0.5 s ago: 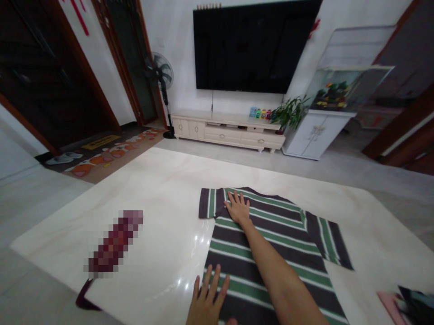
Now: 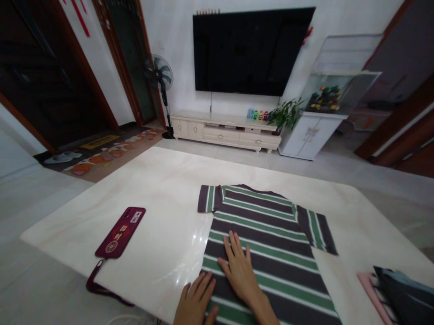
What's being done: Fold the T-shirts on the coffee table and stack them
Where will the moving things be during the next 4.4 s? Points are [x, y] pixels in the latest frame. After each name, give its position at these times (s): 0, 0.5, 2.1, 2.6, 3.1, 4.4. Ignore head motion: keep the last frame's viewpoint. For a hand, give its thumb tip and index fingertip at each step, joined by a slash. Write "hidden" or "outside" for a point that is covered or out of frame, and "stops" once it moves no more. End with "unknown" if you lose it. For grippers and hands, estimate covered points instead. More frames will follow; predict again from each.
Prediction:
green and dark striped T-shirt: [261, 253] [260, 262] [278, 270] [276, 267] [272, 268] [265, 265]
left hand: [212, 305]/[218, 279] [216, 255]/[217, 259] [273, 197]/[264, 189] [265, 205]/[261, 195] [267, 215]/[261, 199] [259, 245]/[261, 235]
right hand: [220, 257]/[223, 236] [309, 320]/[312, 297] outside/[260, 315] [250, 318]/[250, 285] [276, 307]/[265, 291] [278, 247]/[279, 243]

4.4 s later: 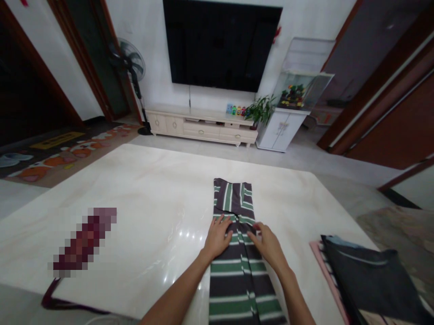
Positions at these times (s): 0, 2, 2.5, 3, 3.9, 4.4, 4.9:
green and dark striped T-shirt: [237, 248] [232, 240] [231, 244] [231, 250] [239, 294] [234, 243] [232, 240]
right hand: [248, 231]/[249, 227] [242, 190]/[244, 186] [221, 199]/[224, 196] [233, 250]/[230, 230] outside [247, 212]/[248, 208] [249, 214]/[251, 212]

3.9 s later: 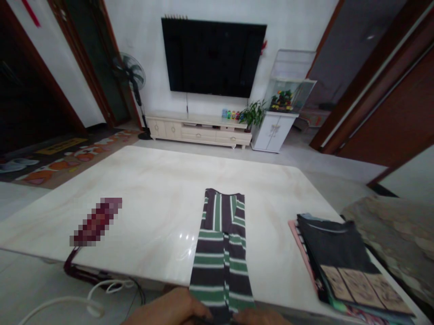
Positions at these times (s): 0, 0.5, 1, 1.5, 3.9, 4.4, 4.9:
green and dark striped T-shirt: [222, 251] [223, 224] [223, 222] [231, 203] [353, 265] [353, 265] [297, 228]
left hand: [196, 318]/[216, 318] [210, 198]/[210, 199] [210, 199]/[210, 195] [201, 206]/[206, 200] [301, 287]/[286, 260] [237, 285]/[236, 278] [205, 259]/[207, 253]
right hand: outside/[234, 317] [235, 198]/[236, 195] [237, 200]/[240, 199] [258, 228]/[251, 219] [411, 305]/[405, 307] unknown

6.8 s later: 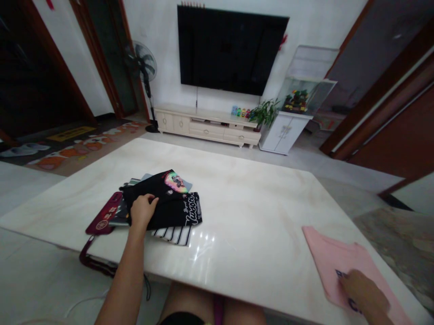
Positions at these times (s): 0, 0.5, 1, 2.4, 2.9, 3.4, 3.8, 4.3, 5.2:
dark grey printed T-shirt: hidden hidden hidden hidden [163, 162] [187, 195] [195, 207] [215, 258] [300, 244]
pink lettered T-shirt: [349, 271] [283, 245] hidden [190, 175] stops
light blue printed T-shirt: [184, 184] [184, 184] [184, 184] hidden [184, 167] [198, 199] stops
black T-shirt with colourful print: [155, 190] [146, 161] [158, 183] stops
left hand: [157, 198]/[155, 198] [115, 143]/[115, 143] [165, 197]/[167, 195] [129, 210]/[125, 213] [150, 110]/[149, 111] unknown
right hand: [345, 275]/[351, 282] [273, 182]/[272, 185] unknown

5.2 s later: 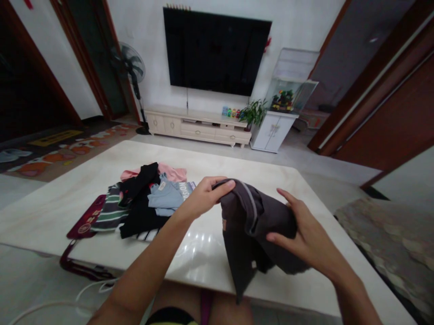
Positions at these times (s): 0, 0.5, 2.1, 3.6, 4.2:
dark grey printed T-shirt: [261, 230] [235, 228] [259, 214] [249, 232] [249, 232]
left hand: [236, 183]/[236, 193] [263, 186]/[254, 199] [215, 138]/[213, 139] [209, 268]/[218, 249] [175, 200]/[182, 199]
right hand: [266, 232]/[277, 193] [251, 226]/[249, 219] unknown

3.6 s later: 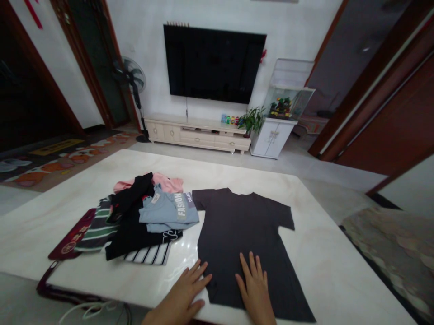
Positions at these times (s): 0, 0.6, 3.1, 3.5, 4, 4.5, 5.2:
dark grey printed T-shirt: [248, 248] [248, 248] [240, 253] [232, 248] [227, 251] [228, 254] [218, 248]
light blue printed T-shirt: [170, 209] [158, 209] stops
left hand: [203, 295]/[213, 270] [168, 213]/[176, 212] [216, 194]/[213, 192] [209, 194]/[208, 194] [206, 196]/[205, 190] [219, 219]/[220, 208] [209, 212]/[212, 202]
right hand: [238, 272]/[240, 253] [227, 273]/[223, 251] unknown

